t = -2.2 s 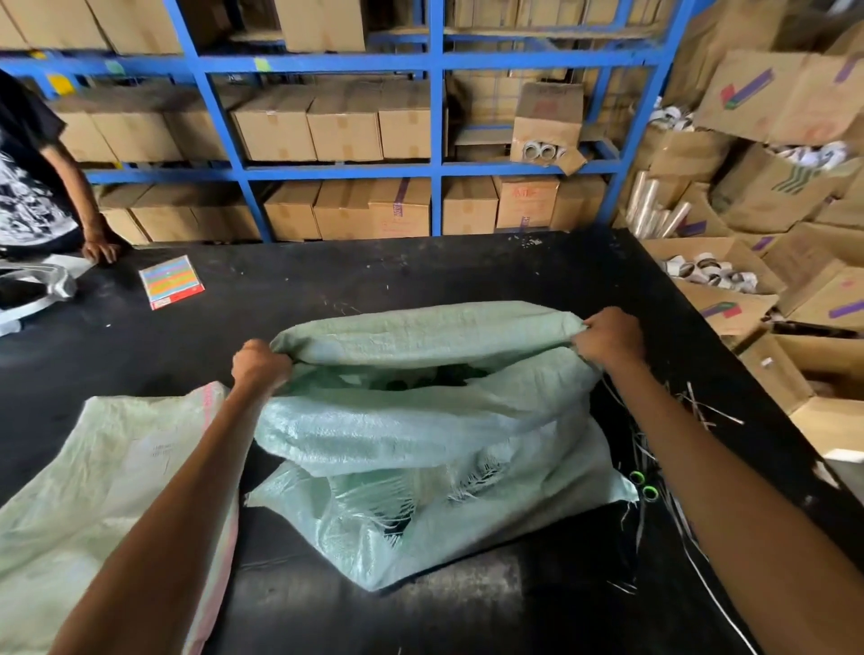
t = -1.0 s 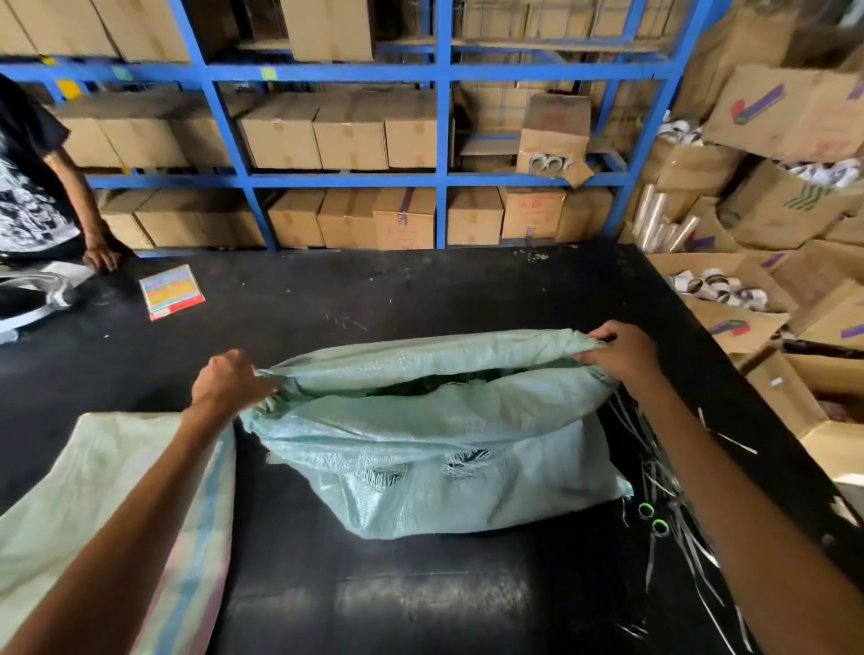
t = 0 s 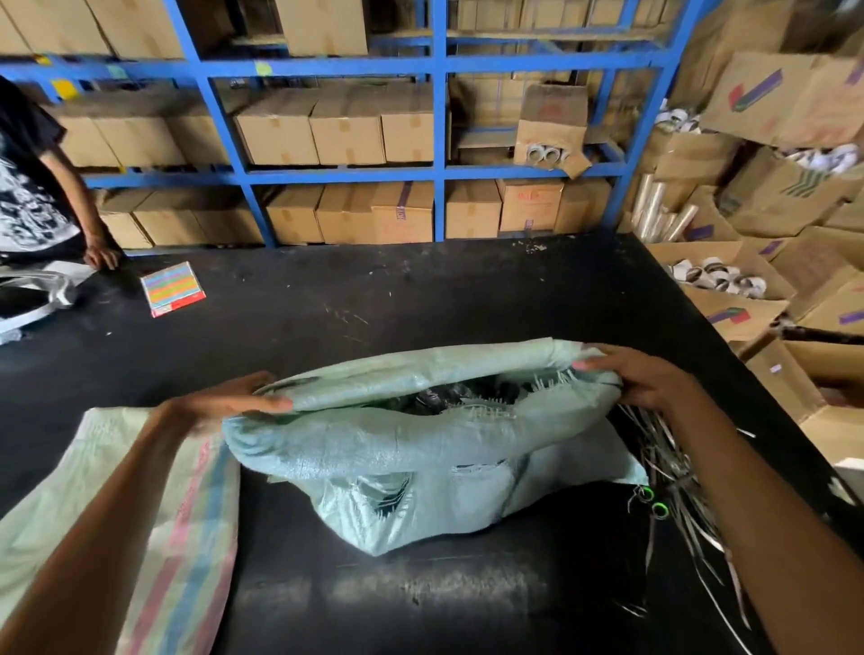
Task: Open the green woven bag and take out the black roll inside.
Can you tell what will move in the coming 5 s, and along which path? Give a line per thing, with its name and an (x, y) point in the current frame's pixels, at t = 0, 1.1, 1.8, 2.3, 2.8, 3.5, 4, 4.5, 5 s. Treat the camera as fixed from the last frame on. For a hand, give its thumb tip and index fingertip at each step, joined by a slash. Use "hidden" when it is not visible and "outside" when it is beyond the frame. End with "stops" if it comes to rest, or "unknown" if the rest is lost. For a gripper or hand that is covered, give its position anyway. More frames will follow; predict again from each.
green woven bag: (429, 439) (424, 420) (420, 421) (432, 420) (424, 400) (432, 413) stops
left hand: (290, 416)/(285, 395) (253, 333)/(279, 343) (284, 393)/(270, 404) (291, 396)/(311, 396) (301, 345)/(306, 348) (372, 390)/(370, 374) (376, 431)/(383, 405) (384, 423)/(404, 398) (395, 413)/(410, 388)
right hand: (570, 375)/(563, 363) (590, 331)/(580, 346) (541, 370)/(566, 360) (556, 364)/(547, 371) (555, 340)/(544, 345) (506, 387)/(499, 366) (499, 428)/(495, 391) (489, 454)/(476, 412) (484, 443)/(478, 401)

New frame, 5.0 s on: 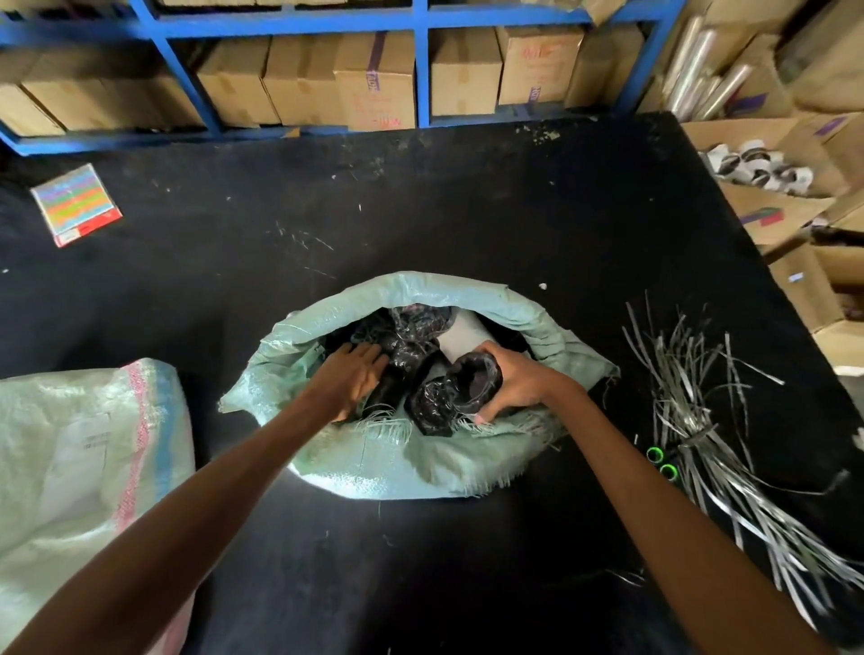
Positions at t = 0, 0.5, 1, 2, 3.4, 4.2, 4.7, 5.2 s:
black roll with white label: (378, 389) (377, 346) (222, 618) (198, 493) stops
black roll with white label: (456, 389) (471, 330) (316, 582) (262, 478) (272, 472) stops
black roll with white label: hidden hidden (386, 350) (386, 350) (410, 354) (206, 551) (210, 591) (202, 563)
black roll with white label: (463, 334) (463, 334) (463, 334) (463, 334) (467, 328) (343, 504) (290, 542) (274, 544)
left hand: (370, 377)/(387, 344) (391, 360)/(363, 307) (223, 600)/(216, 568) (222, 540)/(164, 471) (400, 375)/(403, 318) (181, 613)/(217, 513) (231, 634)/(186, 576) (190, 635)/(122, 571)
right hand: (478, 426)/(471, 364) (456, 334)/(481, 290) (278, 555)/(293, 540) (235, 534)/(275, 442) (442, 349)/(485, 315) (324, 542)/(330, 468) (265, 608)/(300, 515) (268, 603)/(292, 516)

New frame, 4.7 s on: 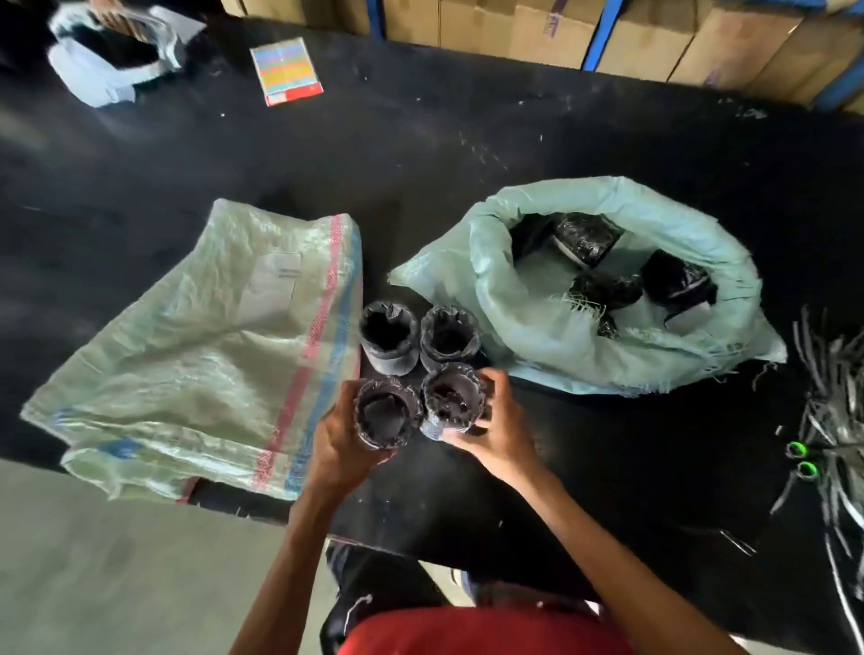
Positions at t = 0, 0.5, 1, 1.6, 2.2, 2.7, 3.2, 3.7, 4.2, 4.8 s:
black roll with white label: (386, 413) (367, 392) stops
black roll with white label: (454, 400) (432, 398) stops
black roll with white label: hidden hidden hidden hidden (484, 239) (562, 229) (563, 271) (350, 513) (346, 466) (350, 463)
black roll with white label: (586, 239) (586, 239) (586, 239) (571, 225) (580, 257) (625, 263) (661, 280) (429, 496) (424, 461) (423, 464)
left hand: (405, 449)/(377, 392) (366, 440)/(320, 373) (593, 301)/(582, 274) (514, 227)/(507, 210) (492, 254)/(484, 243) (570, 257)/(562, 212) (612, 207)/(581, 211) (367, 515)/(352, 448) (383, 504)/(328, 445) (442, 391)/(423, 350)
right hand: (438, 439)/(475, 378) (445, 434)/(471, 375) (665, 316)/(661, 303) (565, 233)/(585, 212) (569, 278)/(601, 234) (616, 251)/(633, 237) (686, 261)/(663, 249) (429, 523)/(421, 459) (411, 508)/(441, 437) (559, 382)/(554, 368)

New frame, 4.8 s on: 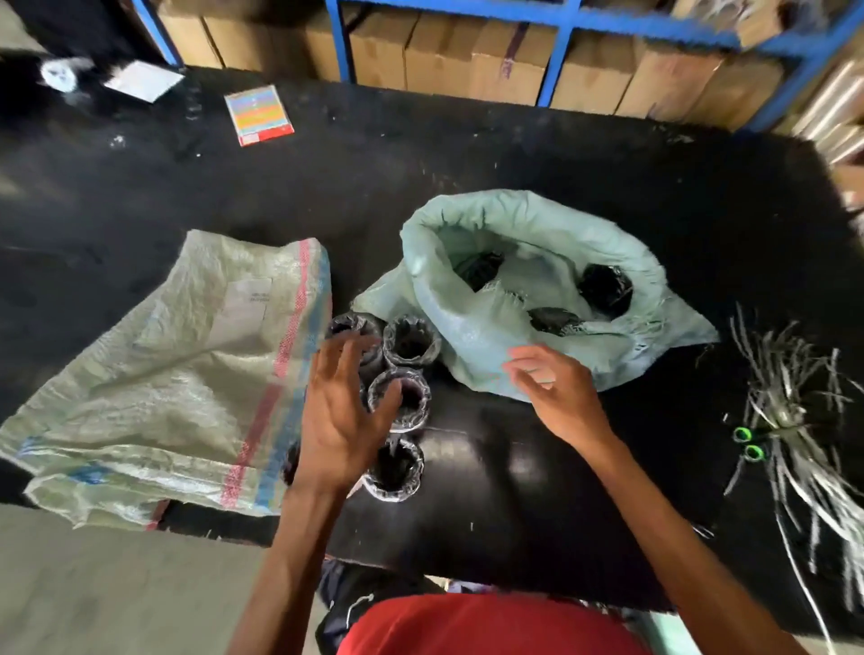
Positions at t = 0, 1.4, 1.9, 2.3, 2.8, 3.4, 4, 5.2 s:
black wrapped roll: (479, 269) (496, 262) (490, 393) (479, 449) (466, 395) (477, 389) (461, 372) (461, 372)
black wrapped roll: (553, 321) (570, 289) (566, 407) (535, 457) (507, 399) (523, 384) (525, 392) (525, 392)
black roll with white label: hidden (517, 291) (517, 291) (517, 291) (517, 291) (517, 291) hidden (541, 313)
black wrapped roll: hidden (582, 288) (582, 288) (582, 288) (582, 288) (582, 288) (582, 288) (573, 359)
left hand: (401, 381)/(381, 343) (504, 283)/(495, 234) (521, 421)/(516, 376) (523, 477)/(503, 409) (466, 392)/(481, 358) (530, 387)/(507, 357) (541, 267)/(498, 265) (562, 302)/(542, 277)
right hand: (513, 372)/(508, 360) (555, 278)/(587, 272) (574, 386)/(551, 364) (548, 495)/(540, 438) (515, 423)/(516, 369) (557, 383)/(550, 365) (569, 289)/(569, 278) (589, 345)/(568, 327)

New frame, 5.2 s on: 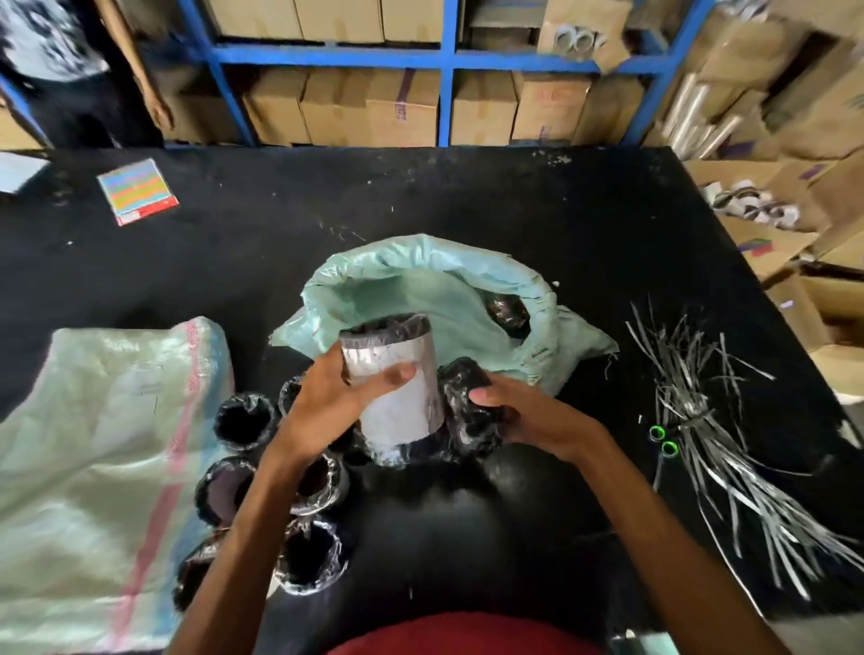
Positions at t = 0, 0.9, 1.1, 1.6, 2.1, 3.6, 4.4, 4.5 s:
black roll with white label: (394, 389) (382, 495) (382, 496) (369, 492) stops
black wrapped roll: (471, 405) (428, 495) (430, 500) (439, 492) stops
black wrapped roll: (508, 313) (508, 313) (508, 313) (508, 313) (536, 307) (499, 241) (414, 397) (414, 462)
black roll with white label: hidden hidden hidden hidden hidden (532, 273) (498, 398) (489, 471)
left hand: (415, 372)/(402, 343) (362, 522)/(357, 454) (360, 540)/(360, 456) (458, 340)/(460, 328) (509, 343)/(531, 293) (490, 254)/(516, 224) (425, 402)/(420, 358) (419, 487)/(414, 418)
right hand: (464, 401)/(453, 379) (432, 533)/(426, 465) (424, 535)/(428, 477) (510, 316)/(491, 306) (526, 334)/(536, 312) (536, 293)/(531, 257) (532, 397)/(499, 386) (507, 470)/(482, 438)

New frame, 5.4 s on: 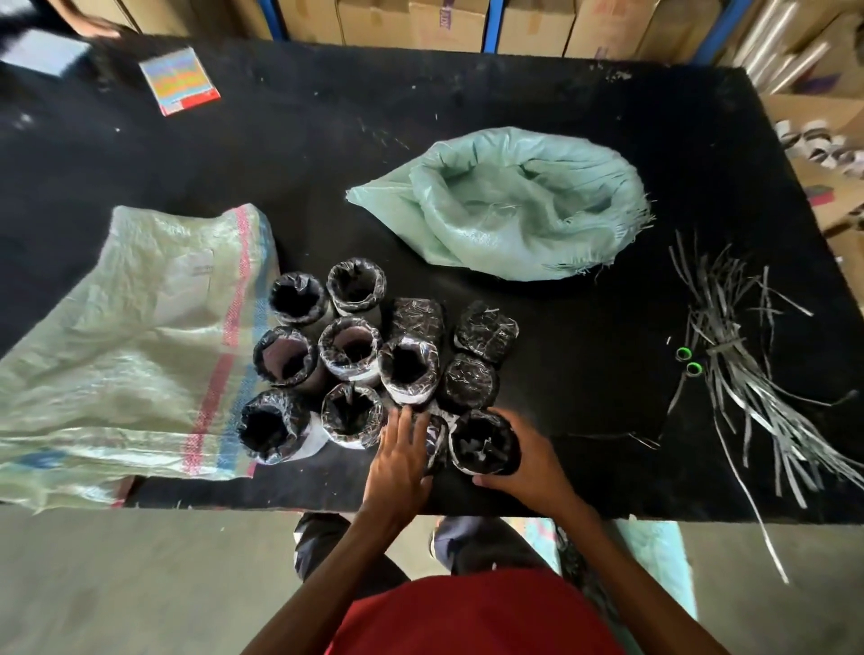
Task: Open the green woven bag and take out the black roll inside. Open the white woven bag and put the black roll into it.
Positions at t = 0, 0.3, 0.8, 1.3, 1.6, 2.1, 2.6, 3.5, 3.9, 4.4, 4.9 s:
white striped woven bag: (149, 358) (149, 358) (149, 358) (149, 358) (153, 342) (53, 251) outside (545, 19) outside outside (526, 28)
left hand: (430, 483)/(418, 416) (432, 463)/(426, 408) (271, 375)/(290, 350) (86, 502)/(97, 399) (69, 488)/(102, 450) outside outside outside outside outside outside
right hand: (474, 483)/(488, 414) (471, 477)/(491, 401) (382, 345)/(391, 278) (136, 466)/(151, 386) (206, 461)/(208, 421) (58, 201)/(72, 182) unknown

